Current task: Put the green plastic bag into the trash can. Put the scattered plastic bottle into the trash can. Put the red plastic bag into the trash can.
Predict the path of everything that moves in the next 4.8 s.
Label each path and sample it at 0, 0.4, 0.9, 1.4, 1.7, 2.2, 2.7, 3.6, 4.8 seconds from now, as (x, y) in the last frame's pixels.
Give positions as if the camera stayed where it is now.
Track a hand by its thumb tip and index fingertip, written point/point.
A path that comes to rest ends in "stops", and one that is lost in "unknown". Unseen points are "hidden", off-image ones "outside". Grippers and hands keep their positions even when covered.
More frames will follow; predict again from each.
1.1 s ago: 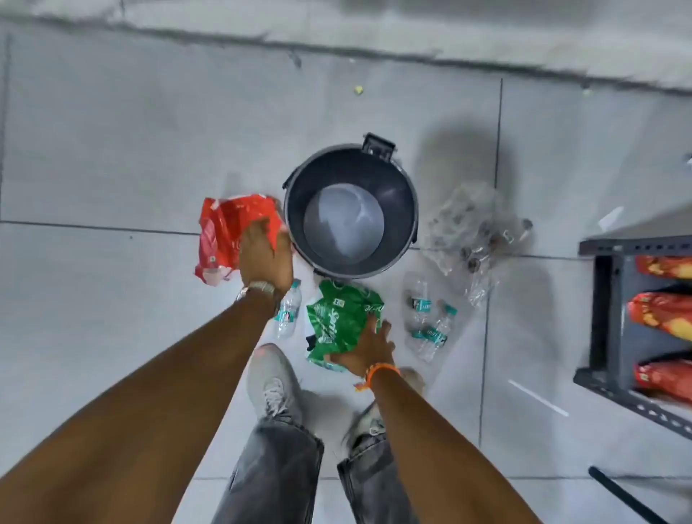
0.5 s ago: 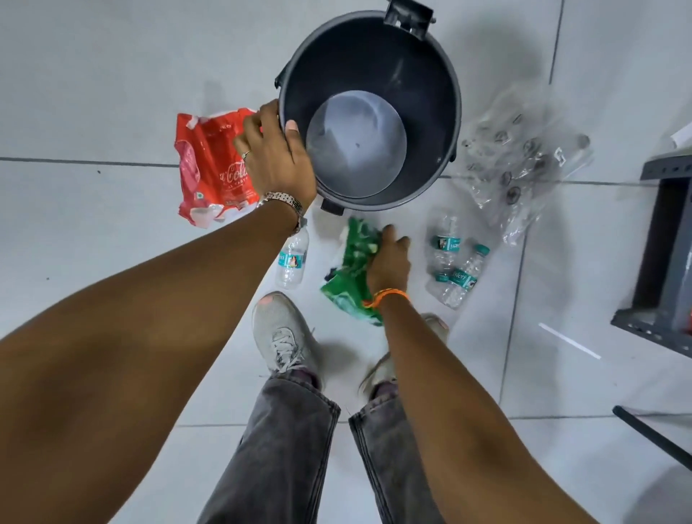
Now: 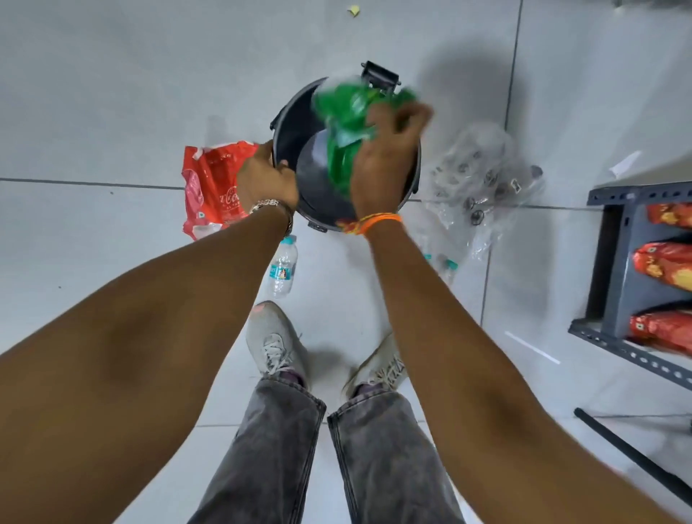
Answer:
green Sprite plastic bag: (351, 124) (347, 162) stops
small clear bottle with teal label: (447, 272) (447, 272) (444, 281) (462, 184) (317, 185) stops
small clear bottle with teal label: (425, 251) (425, 251) (425, 251) (425, 251) (425, 251) (433, 256) (388, 104) (365, 152) (365, 152)
small clear bottle with teal label: (282, 268) (282, 268) (282, 268) (282, 268) (282, 268) (282, 268) (282, 268) (285, 280) (312, 182)
red Coca-Cola plastic bag: (216, 189) (216, 189) (216, 189) (216, 189) (216, 189) (216, 189) (216, 189) (216, 189) (189, 173)
left hand: (279, 164)/(279, 144) (281, 162)/(274, 137) (277, 164)/(266, 135) (275, 158)/(266, 136) (267, 154)/(267, 134) (267, 157)/(268, 138) (272, 156)/(272, 137) (196, 263)/(194, 261) (173, 191)/(167, 191)
right hand: (379, 144)/(381, 120) (451, 167)/(449, 152) (391, 280)/(412, 253) (424, 198)/(439, 171) (372, 186)/(372, 164) (418, 263)/(434, 246) (370, 158)/(382, 101) (298, 286)/(295, 281) (464, 230)/(481, 222)

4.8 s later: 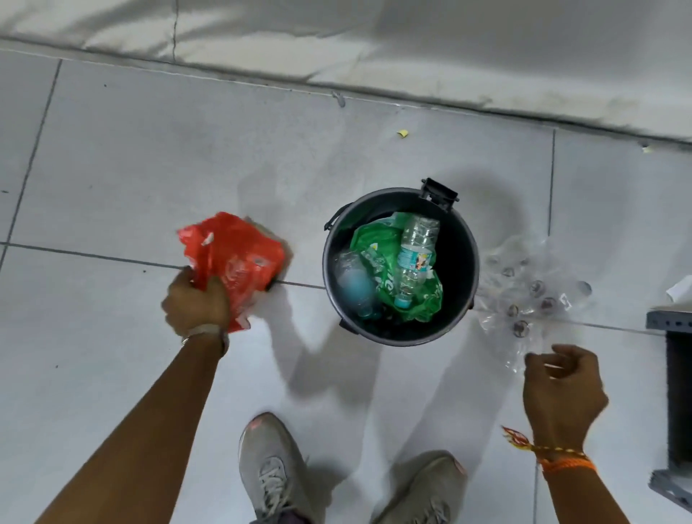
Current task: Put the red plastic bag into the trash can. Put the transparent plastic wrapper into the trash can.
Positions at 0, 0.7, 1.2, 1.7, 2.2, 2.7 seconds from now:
red Coca-Cola plastic bag: (231, 263) (402, 247) (398, 265) (382, 262) stops
transparent plastic wrapper: (528, 297) (528, 297) (533, 278) (575, 271) (433, 242) (406, 249)
left hand: (211, 280)/(204, 278) (385, 264)/(392, 237) (395, 264)/(367, 248) (322, 257)/(317, 241) (333, 273)/(331, 238) (325, 270)/(321, 240)
right hand: (533, 354)/(552, 348) (524, 347)/(541, 342) (474, 283)/(533, 296) (549, 298)/(600, 288) (386, 288)/(386, 237) (370, 290)/(377, 261)

